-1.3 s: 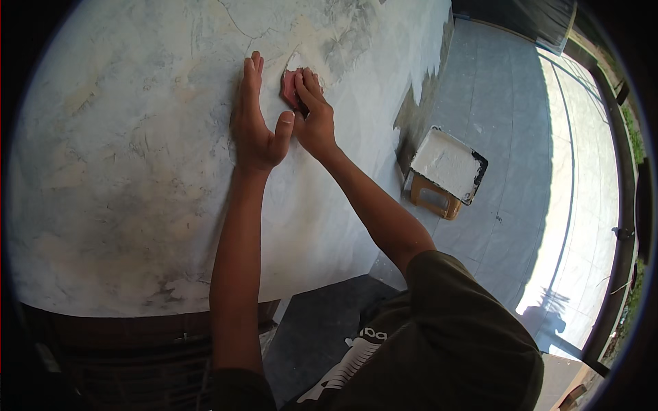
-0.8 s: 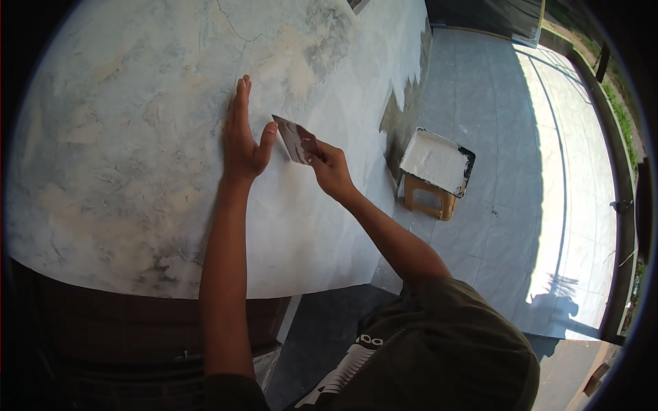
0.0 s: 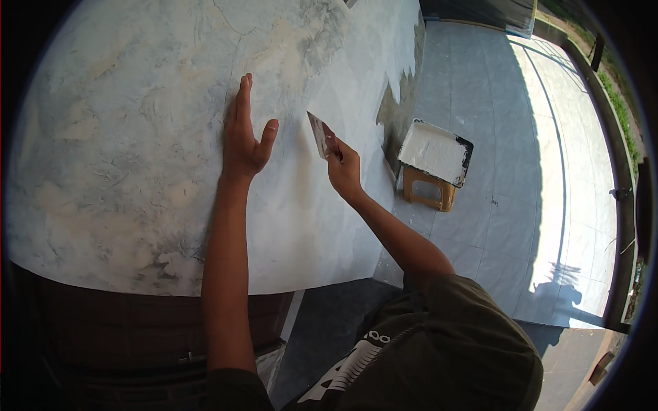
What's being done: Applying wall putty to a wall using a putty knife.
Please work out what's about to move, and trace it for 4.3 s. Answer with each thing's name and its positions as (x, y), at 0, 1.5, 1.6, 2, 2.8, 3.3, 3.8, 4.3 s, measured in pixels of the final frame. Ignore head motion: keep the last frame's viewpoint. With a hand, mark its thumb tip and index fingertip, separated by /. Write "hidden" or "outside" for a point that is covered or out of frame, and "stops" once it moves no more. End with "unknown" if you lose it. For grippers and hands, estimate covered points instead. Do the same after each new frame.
red putty knife: (322, 136) (280, 147) (289, 150) (319, 101) (310, 123) (284, 150) (302, 68) (278, 110)
left hand: (277, 120)/(243, 77) (259, 125)/(221, 84) (261, 124)/(223, 83) (271, 126)/(231, 83) unknown
right hand: (329, 150)/(326, 133) (300, 162)/(288, 136) (307, 166)/(296, 141) (324, 118)/(320, 101) (326, 140)/(311, 116) (304, 160)/(287, 137) (311, 89)/(306, 67) (296, 131)/(275, 109)

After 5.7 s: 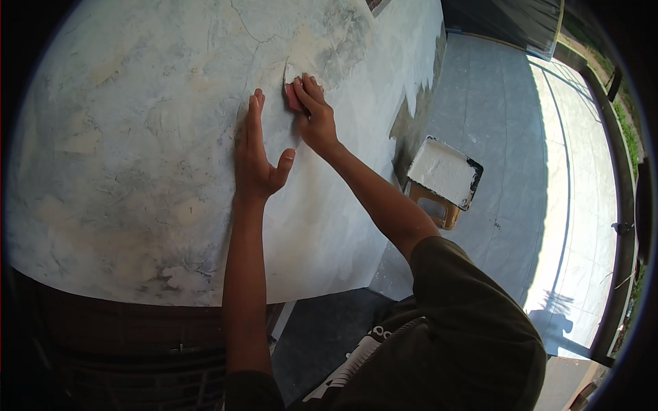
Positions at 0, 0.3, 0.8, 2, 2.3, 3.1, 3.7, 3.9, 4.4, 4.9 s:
red putty knife: (295, 86) (323, 153) (285, 150) (352, 89) (275, 124) (314, 67) (347, 96) (284, 120) (336, 100) (311, 146)
right hand: (307, 112)/(298, 81) (339, 166)/(329, 144) (311, 168)/(296, 144) (351, 114)/(351, 88) (284, 142)/(274, 112) (318, 91)/(315, 64) (350, 121)/(347, 98) (292, 148)/(284, 118) (344, 122)/(340, 101) (325, 161)/(313, 141)

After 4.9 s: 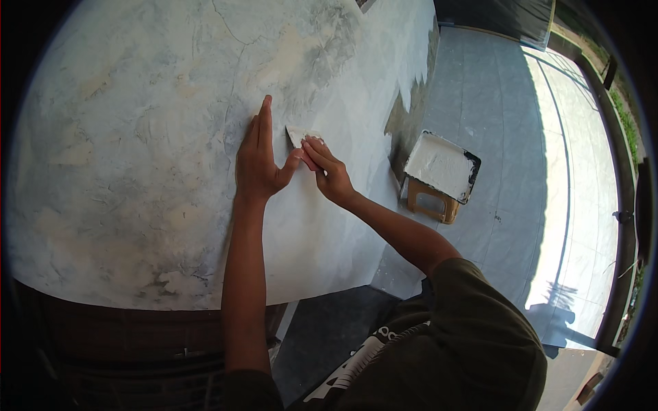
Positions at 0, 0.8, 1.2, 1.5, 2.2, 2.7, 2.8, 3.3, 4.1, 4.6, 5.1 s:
red putty knife: (304, 145) (329, 182) (332, 70) (301, 128) (302, 176) (338, 108) (335, 96) (305, 95) (309, 177) (329, 65) (327, 142)
right hand: (319, 160)/(306, 140) (340, 196)/(332, 178) (335, 94)/(334, 73) (313, 149)/(303, 124) (314, 190)/(301, 170) (347, 132)/(340, 112) (343, 117)/(337, 95) (314, 117)/(305, 94) (324, 187)/(310, 168) (337, 89)/(334, 68) (343, 150)/(332, 134)

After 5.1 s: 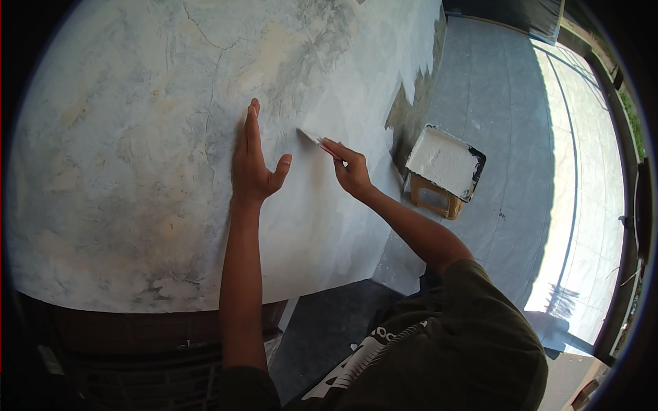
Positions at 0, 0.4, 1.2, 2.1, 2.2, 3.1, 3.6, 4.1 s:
red putty knife: (319, 143) (287, 118) (343, 88) (290, 87) (286, 116) (413, 158) (483, 202) (482, 170)
left hand: (291, 152)/(249, 105) (288, 156)/(247, 111) (296, 138)/(254, 100) (297, 148)/(252, 109) (294, 149)/(249, 111) (328, 175)/(288, 141) (380, 239)/(358, 225) (424, 230)/(401, 227)
right hand: (336, 150)/(324, 134) (294, 145)/(286, 115) (347, 107)/(345, 87) (294, 117)/(284, 85) (299, 142)/(286, 117) (416, 166)/(414, 156) (489, 205)/(489, 200) (489, 171)/(487, 165)

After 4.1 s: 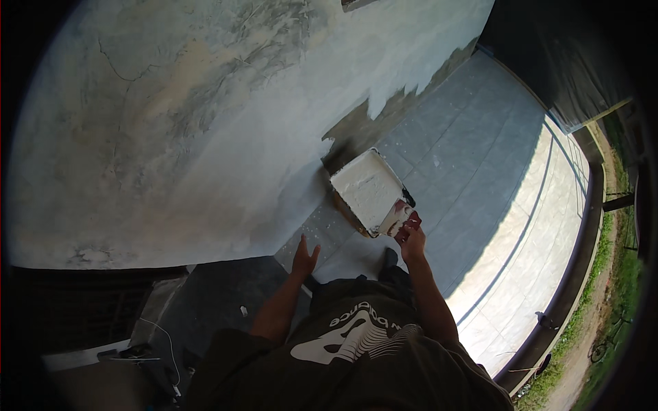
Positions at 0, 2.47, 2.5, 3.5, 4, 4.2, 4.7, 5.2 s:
red putty knife: (400, 220) (363, 187) (364, 188) (349, 205) (358, 203) (353, 199) (356, 201) (348, 202)
left hand: (320, 247)/(302, 234) (352, 207)/(338, 207) (353, 207)/(339, 207) (338, 213)/(334, 212) (341, 211)/(339, 209) (339, 213)/(336, 211) stops
right hand: (405, 225)/(408, 218) (366, 196)/(360, 189) (367, 197)/(360, 190) (356, 205)/(352, 202) (362, 203)/(359, 201) (357, 196)/(356, 195) (360, 201)/(358, 199) (352, 201)/(351, 200)

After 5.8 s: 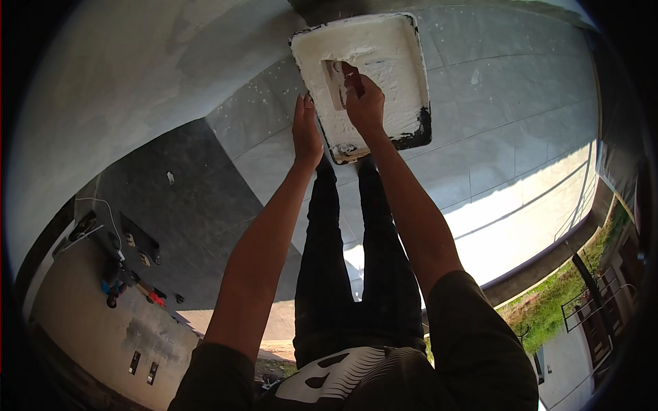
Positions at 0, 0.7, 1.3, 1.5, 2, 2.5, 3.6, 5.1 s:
red putty knife: (339, 83) (361, 83) (412, 91) (426, 81) (430, 80) hidden hidden hidden
right hand: (354, 84)/(353, 79) (371, 89)/(369, 80) (426, 110)/(427, 88) (435, 103)/(434, 84) (438, 109)/(440, 92) unknown

